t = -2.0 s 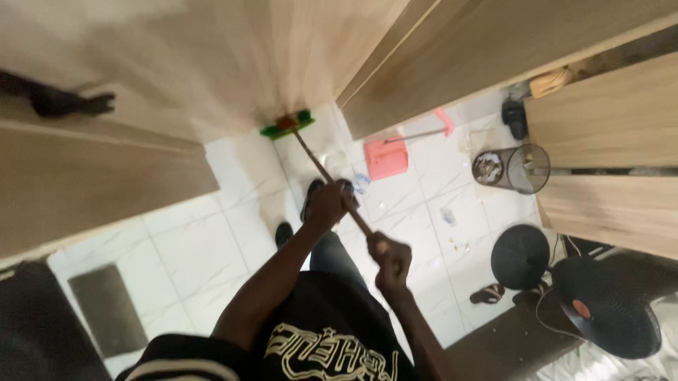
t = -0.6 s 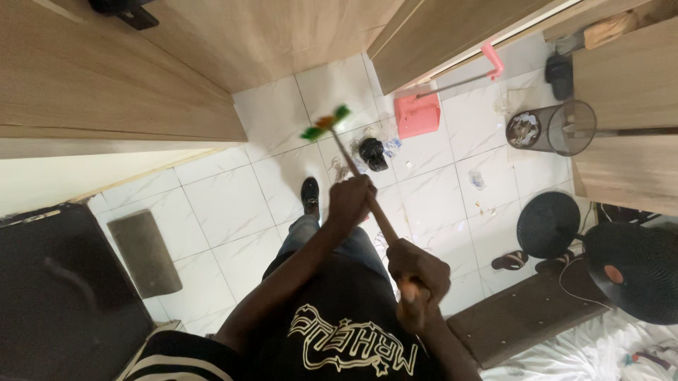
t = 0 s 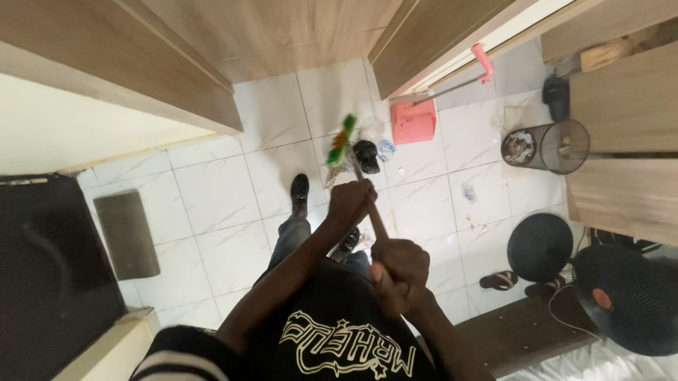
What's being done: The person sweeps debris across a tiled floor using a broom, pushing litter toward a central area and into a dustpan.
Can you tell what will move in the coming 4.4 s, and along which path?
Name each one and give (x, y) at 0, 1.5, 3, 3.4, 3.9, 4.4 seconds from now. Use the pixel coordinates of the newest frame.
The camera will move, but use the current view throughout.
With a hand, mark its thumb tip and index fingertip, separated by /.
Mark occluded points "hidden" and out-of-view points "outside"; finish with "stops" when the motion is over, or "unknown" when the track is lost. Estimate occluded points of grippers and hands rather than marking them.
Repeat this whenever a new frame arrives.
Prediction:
green broom with wooden handle: (358, 174) (368, 226) (367, 273) (361, 263) (341, 271) (358, 301)
cream and red wrapper scraps: hidden (347, 229) (347, 229) (375, 206) (383, 194) (383, 194)
left hand: (374, 193)/(369, 195) (398, 238)/(391, 233) (360, 250)/(354, 250) (378, 260)/(379, 261) (371, 269)/(366, 269) (382, 300)/(377, 299)
right hand: (381, 254)/(387, 274) (438, 316)/(436, 327) (402, 321)/(411, 338) (373, 319)/(382, 339) (381, 335)/(398, 358) outside

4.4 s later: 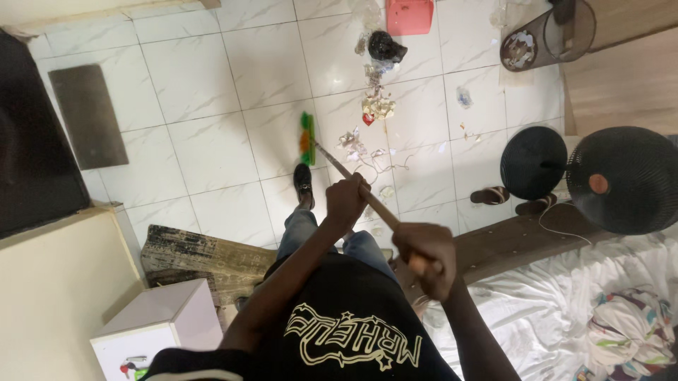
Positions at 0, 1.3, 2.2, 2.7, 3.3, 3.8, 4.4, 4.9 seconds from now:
green broom with wooden handle: (344, 171) (412, 212) (368, 234) (392, 280) (415, 279) (417, 307) (429, 300) (421, 294)
left hand: (369, 189)/(364, 187) (421, 217)/(414, 217) (388, 246)/(382, 240) (406, 292)/(401, 288) (422, 283)/(416, 280) (418, 302)/(414, 299) (425, 310)/(418, 297) (417, 302)/(417, 303)
right hand: (429, 262)/(409, 265) (508, 297)/(509, 304) (429, 334)/(433, 344) outside outside outside outside outside

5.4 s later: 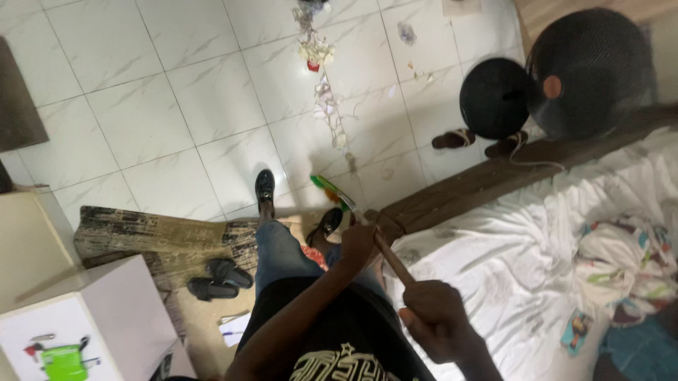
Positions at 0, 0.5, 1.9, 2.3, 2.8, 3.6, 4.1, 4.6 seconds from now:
green broom with wooden handle: (360, 218) (403, 236) (406, 227) (423, 228) (408, 208) (392, 169) (364, 130) (318, 110)
white paper scraps with string: (326, 106) (326, 106) (326, 106) (326, 106) (326, 106) (336, 106) (345, 95) (347, 95)
left hand: (381, 235)/(377, 233) (419, 254)/(411, 254) (407, 239)/(403, 236) (425, 245)/(422, 241) (407, 223)/(405, 218) (390, 194)/(387, 185) (386, 161)/(381, 160) (348, 147)/(341, 148)
right hand: (404, 311)/(423, 319) (474, 368)/(493, 372) (411, 347)/(446, 357) outside (409, 353)/(440, 362) (380, 290)/(412, 311) (430, 160)/(424, 194) (391, 142)/(391, 173)

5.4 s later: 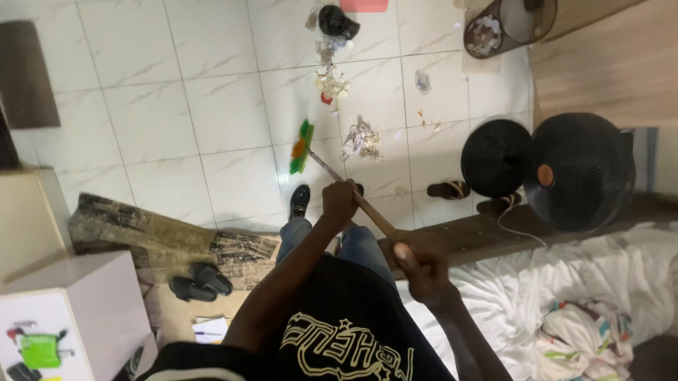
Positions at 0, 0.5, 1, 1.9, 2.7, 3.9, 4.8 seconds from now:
green broom with wooden handle: (334, 175) (406, 175) (388, 150) (376, 106) (313, 80) (298, 39) (283, 2)
crumpled black plastic bag: (337, 22) (337, 22) (337, 22) (337, 22) (337, 22) (314, 42) (347, 69)
cream and red wrapper scraps: (331, 88) (331, 88) (331, 88) (386, 96) (368, 106) stops
white paper scraps with string: (362, 140) (406, 137) (381, 138) stops
blue and clear plastic wrapper: (331, 47) (331, 47) (331, 47) (331, 47) (328, 45) (347, 73) (347, 73)
left hand: (360, 192)/(354, 193) (416, 198)/(411, 196) (401, 166)/(397, 164) (381, 135)/(380, 134) (342, 114)/(338, 115) (326, 74)/(322, 76) (319, 64)/(311, 61)
right hand: (403, 251)/(413, 271) (507, 274)/(501, 287) (471, 204)/(473, 229) (386, 170)/(407, 194) (334, 117)/(351, 143) (321, 57)/(337, 93) (329, 29)/(314, 69)

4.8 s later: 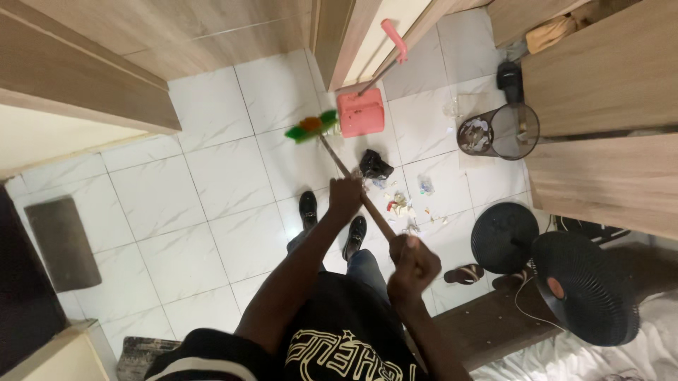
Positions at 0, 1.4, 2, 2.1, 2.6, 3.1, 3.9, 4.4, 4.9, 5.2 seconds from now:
green broom with wooden handle: (343, 169) (397, 219) (404, 218) (410, 227) (421, 224) (403, 234) (428, 239) (424, 270) (416, 271) (406, 302)
crumpled black plastic bag: (374, 165) (374, 165) (374, 165) (384, 172) (383, 169) (426, 169) (424, 162) (453, 160) (459, 164) (459, 164)
cream and red wrapper scraps: (398, 203) (398, 203) (398, 203) (398, 203) (398, 203) (398, 203) (398, 203) (398, 203) (403, 211) (413, 210)
blue and clear plastic wrapper: (379, 182) (379, 182) (379, 182) (379, 182) (379, 182) (379, 182) (379, 182) (457, 202) stops
left hand: (365, 192)/(357, 191) (397, 230)/(394, 224) (407, 220)/(403, 217) (408, 232)/(404, 225) (428, 223)/(424, 223) (417, 229)/(409, 234) (441, 248)/(437, 245) (428, 275)/(422, 275) (411, 275)/(413, 275) (410, 299)/(406, 298)
right hand: (411, 237)/(398, 264) (455, 323)/(449, 329) (463, 281)/(461, 306) (458, 325)/(471, 339) (506, 281)/(500, 309) (535, 309)/(519, 323) (515, 341)/(506, 363) outside outside outside

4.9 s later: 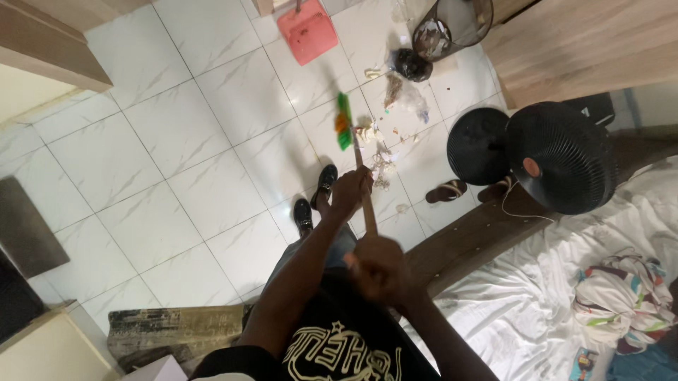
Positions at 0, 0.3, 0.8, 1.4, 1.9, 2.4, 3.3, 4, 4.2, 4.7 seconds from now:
green broom with wooden handle: (358, 159) (347, 186) (377, 184) (408, 257) (420, 211) (438, 230) (409, 238) (450, 274) (462, 292) (457, 234)
white paper scraps with string: (382, 165) (382, 165) (382, 165) (382, 165) (414, 164) (432, 175) (448, 143) stops
left hand: (366, 178)/(369, 179) (368, 201)/(365, 202) (382, 184)/(379, 186) (396, 234)/(391, 238) (405, 207)/(404, 209) (424, 227)/(421, 225) (409, 258)/(404, 259) (468, 307)/(451, 307) (461, 297)/(452, 296) (454, 254)/(449, 252)
right hand: (352, 251)/(371, 269) (408, 314)/(400, 309) (362, 246)/(369, 261) (414, 335)/(442, 346) (423, 331)/(445, 338) (452, 349)/(483, 355) (439, 295)/(426, 317) outside/(557, 377) (520, 331)/(511, 329) (568, 358)/(561, 345)

